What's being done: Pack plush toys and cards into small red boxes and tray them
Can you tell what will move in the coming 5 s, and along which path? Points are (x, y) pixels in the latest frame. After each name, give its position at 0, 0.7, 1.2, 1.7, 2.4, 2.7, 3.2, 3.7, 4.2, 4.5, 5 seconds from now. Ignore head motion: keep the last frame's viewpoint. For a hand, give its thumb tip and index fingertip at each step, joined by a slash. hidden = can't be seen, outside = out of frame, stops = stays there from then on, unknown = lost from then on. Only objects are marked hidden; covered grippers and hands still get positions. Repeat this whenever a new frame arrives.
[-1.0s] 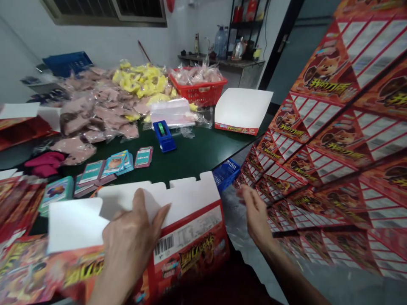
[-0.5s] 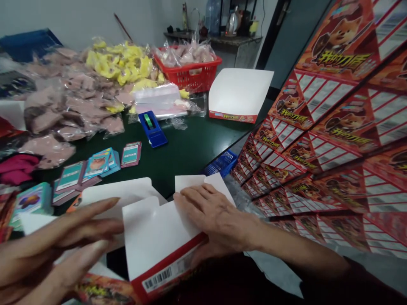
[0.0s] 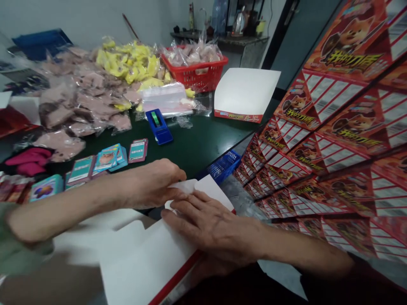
red and white cardboard display tray: (149, 250) (137, 256) (173, 229) (175, 224) (177, 248) (177, 255) (182, 264) (182, 273) (186, 273) (190, 279) (192, 263)
left hand: (184, 192)/(181, 191) (178, 181)/(174, 181) (169, 145)/(175, 142) (131, 235)/(112, 199) (151, 249)/(141, 221) (144, 256)/(130, 229) (151, 268)/(137, 227) (152, 225)/(160, 207) (144, 227)/(160, 210) (167, 233)/(169, 219) (166, 231)/(166, 222)
right hand: (189, 277)/(162, 217) (190, 289)/(152, 244) (199, 284)/(173, 243) (192, 276)/(169, 230) outside/(155, 255) (260, 195)/(261, 161) (207, 221)/(204, 178) (210, 202)/(210, 194) (222, 200)/(197, 208) (228, 220)/(191, 216) (184, 239)/(185, 209)

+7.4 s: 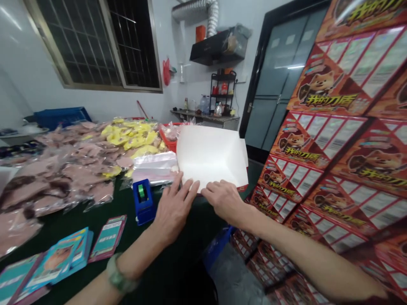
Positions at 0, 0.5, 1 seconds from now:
red and white cardboard display tray: (212, 159) (178, 158) (213, 169)
red and white cardboard display tray: hidden (230, 153) (219, 193)
left hand: (187, 201)/(197, 187) (148, 191)/(151, 186) (183, 187)/(189, 178)
right hand: (209, 193)/(204, 193) (231, 170)/(231, 162) (216, 199)/(214, 194)

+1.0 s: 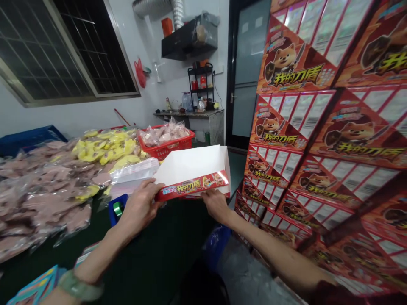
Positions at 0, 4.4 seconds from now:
red and white cardboard display tray: (193, 172) (216, 180)
red and white cardboard display tray: (203, 196) (216, 214)
left hand: (160, 199)/(167, 187) outside
right hand: (204, 201)/(202, 196) (305, 302)/(292, 293)

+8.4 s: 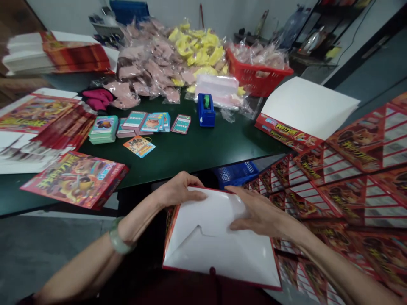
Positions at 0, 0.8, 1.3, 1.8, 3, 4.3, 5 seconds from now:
red and white cardboard display tray: (219, 237) (220, 242) (225, 249) (234, 92) (214, 140) (300, 106) hidden
left hand: (209, 199)/(207, 197) (205, 209)/(202, 199) (204, 224)/(218, 218) unknown
right hand: (232, 226)/(226, 195) (230, 217)/(220, 192) (246, 223)/(220, 195) (276, 143)/(260, 117) (208, 159)/(209, 152) (289, 122)/(296, 126) (96, 56)/(96, 64)

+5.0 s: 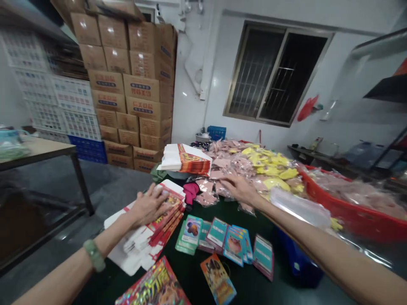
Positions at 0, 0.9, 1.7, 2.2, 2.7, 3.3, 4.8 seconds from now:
red and white cardboard display tray: (186, 155) (194, 145) hidden hidden hidden hidden hidden
right hand: (224, 181)/(218, 182) (201, 149)/(204, 152) unknown

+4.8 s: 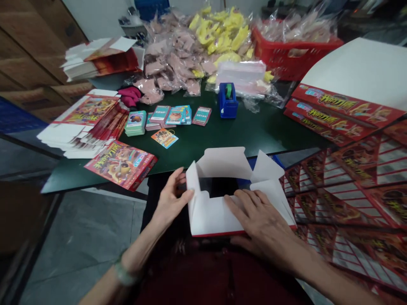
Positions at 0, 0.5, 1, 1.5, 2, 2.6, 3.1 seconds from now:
red and white cardboard display tray: (232, 195) (235, 199) (242, 202) (240, 204) (245, 208) (242, 216) (241, 215)
left hand: (192, 191)/(181, 170) (208, 191)/(189, 163) (211, 191)/(198, 165) (213, 191)/(203, 169) (219, 193)/(213, 169) (216, 192)/(209, 178) (216, 190)/(214, 179)
right hand: (234, 232)/(226, 198) (235, 244)/(225, 210) (351, 201)/outside (258, 184)/(262, 156) unknown

